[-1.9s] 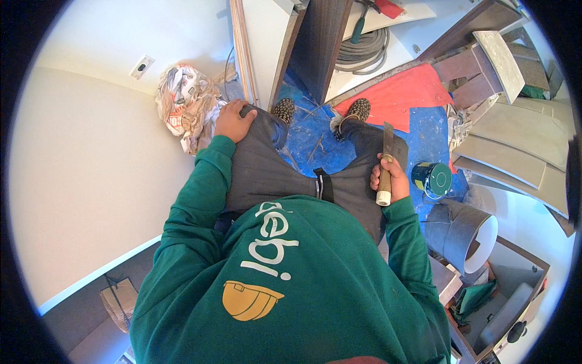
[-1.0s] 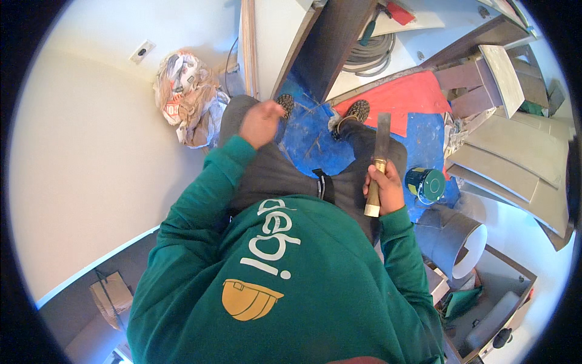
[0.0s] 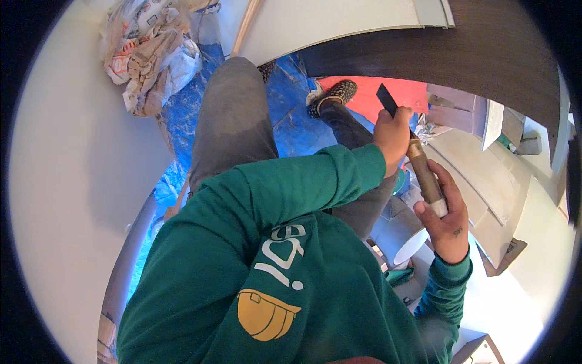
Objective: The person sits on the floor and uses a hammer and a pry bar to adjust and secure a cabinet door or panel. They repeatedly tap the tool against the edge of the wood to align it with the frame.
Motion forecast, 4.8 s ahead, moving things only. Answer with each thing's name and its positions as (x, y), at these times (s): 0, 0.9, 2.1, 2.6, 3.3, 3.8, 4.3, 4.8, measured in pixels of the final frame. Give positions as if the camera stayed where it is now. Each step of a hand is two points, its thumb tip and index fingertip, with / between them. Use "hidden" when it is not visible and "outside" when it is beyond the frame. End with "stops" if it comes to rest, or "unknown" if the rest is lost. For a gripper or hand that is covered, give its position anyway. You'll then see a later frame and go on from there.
wood-handled chisel: (414, 147) (425, 124) (428, 121) (421, 118) (416, 115) (407, 112) (413, 114) (417, 120)
left hand: (405, 108)/(402, 116) (391, 85)/(417, 106) (392, 84)/(419, 106) (390, 85)/(418, 107) (385, 83)/(414, 104) (375, 79)/(402, 101) (376, 81)/(401, 103) (383, 86)/(409, 107)
right hand: (419, 205)/(433, 165) (441, 166)/(440, 128) (445, 161)/(443, 122) (442, 156)/(438, 119) (435, 149)/(431, 115) (424, 142)/(421, 114) (423, 137)/(415, 109) (437, 157)/(433, 122)

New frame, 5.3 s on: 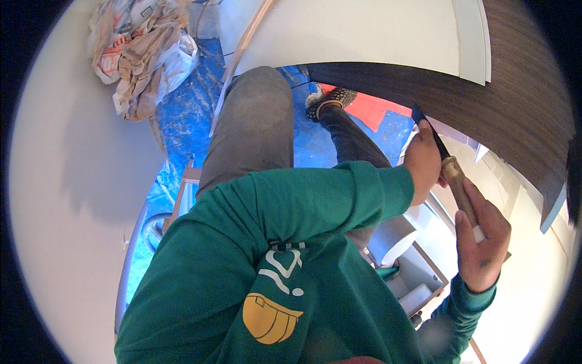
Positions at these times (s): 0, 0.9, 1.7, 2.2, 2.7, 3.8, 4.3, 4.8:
wood-handled chisel: (451, 168) (423, 153) (429, 152) (428, 152) (427, 149) (419, 145) (417, 144) (410, 138)
left hand: (421, 120)/(442, 143) (395, 113)/(419, 137) (400, 113)/(422, 132) (401, 112)/(424, 132) (401, 110)/(421, 129) (395, 108)/(414, 128) (389, 105)/(412, 124) (385, 104)/(403, 121)
right hand: (463, 219)/(468, 182) (436, 198)/(438, 165) (440, 199)/(442, 160) (439, 197)/(442, 158) (439, 194)/(442, 159) (431, 189)/(433, 158) (430, 182)/(431, 154) (424, 174)/(424, 146)

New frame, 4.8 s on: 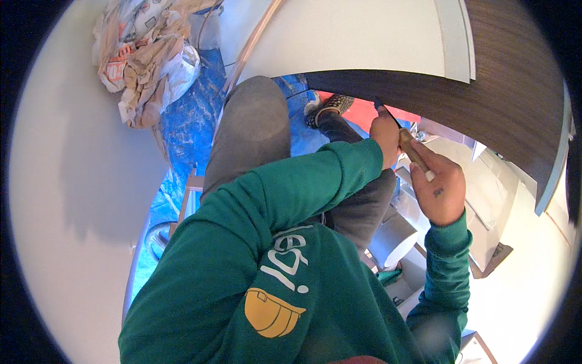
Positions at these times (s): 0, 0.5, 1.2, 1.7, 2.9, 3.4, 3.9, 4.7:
wood-handled chisel: (405, 137) (404, 135) (382, 125) (362, 130) (371, 188) stops
left hand: (380, 107)/(398, 122) (380, 104)/(396, 118) (372, 102)/(378, 112) (347, 109)/(357, 116) (364, 113)/(357, 85) (391, 118)/(386, 86) (360, 118)/(357, 109) (307, 116)/(296, 118)
right hand: (419, 169)/(418, 143) (419, 165)/(416, 141) (393, 151)/(388, 125) (372, 154)/(370, 130) (371, 207)/(366, 186) (378, 205)/(368, 189) stops

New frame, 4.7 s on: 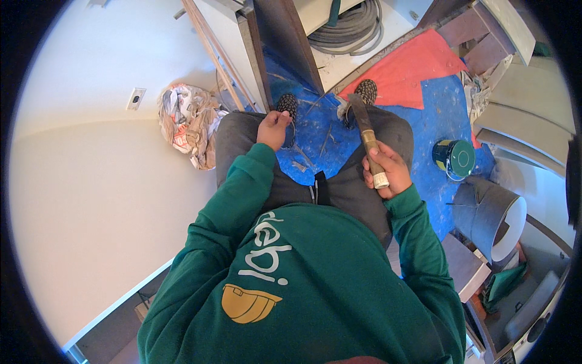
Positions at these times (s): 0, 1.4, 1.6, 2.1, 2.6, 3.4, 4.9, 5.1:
left hand: (286, 113)/(286, 120) (294, 121)/(289, 126) (295, 121)/(289, 126) (296, 122)/(290, 126) (295, 122)/(290, 124) (280, 24)/(275, 24) outside outside

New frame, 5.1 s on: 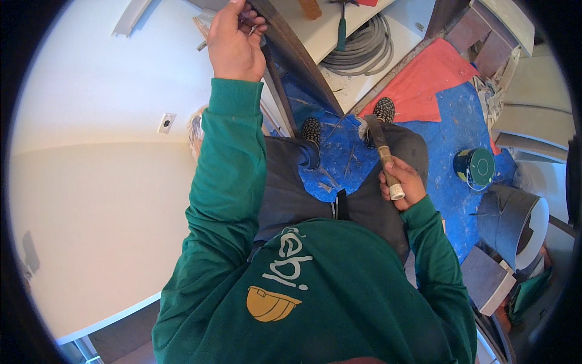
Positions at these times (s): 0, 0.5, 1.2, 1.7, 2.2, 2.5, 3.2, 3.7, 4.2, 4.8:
wood-handled chisel: (384, 153) (384, 153) (385, 154) (389, 163) (318, 114) (294, 94) (272, 77) (267, 74) stops
left hand: (232, 3)/(241, 6) outside/(244, 4) outside (265, 42)/(272, 40) (273, 66)/(293, 63) (267, 33)/(276, 44) (271, 9)/(276, 19) outside/(271, 11) outside/(267, 13) outside/(262, 14)
right hand: (389, 163)/(382, 158) (388, 163)/(382, 157) (390, 162)/(384, 158) (378, 183)/(385, 159) (321, 133)/(338, 110) (286, 104)/(299, 82) (276, 34)/(265, 44) (270, 28)/(262, 49) stops

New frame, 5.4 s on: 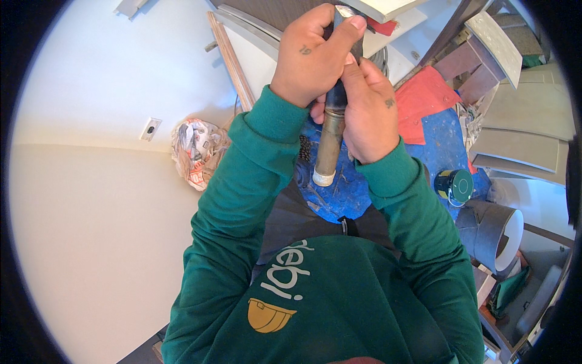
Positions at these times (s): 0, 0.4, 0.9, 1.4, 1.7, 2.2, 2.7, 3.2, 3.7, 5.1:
wood-handled chisel: (336, 106) (338, 107) (339, 114) (338, 113) (355, 131) (410, 213) (402, 212) stops
left hand: (359, 21)/(357, 35) (363, 22)/(358, 37) (364, 29)/(356, 40) (364, 22)/(351, 40) (339, 27)/(334, 24) (379, 67)/(339, 17) (344, 35)/(320, 20) (328, 5)/(308, 8) (323, 8)/(318, 11) (329, 120)/(319, 122)
right hand: (348, 53)/(333, 76) (351, 51)/(334, 71) (352, 57)/(336, 80) (350, 51)/(334, 75) (368, 79)/(356, 99) (424, 182)/(414, 191) (415, 184)/(406, 191) stops

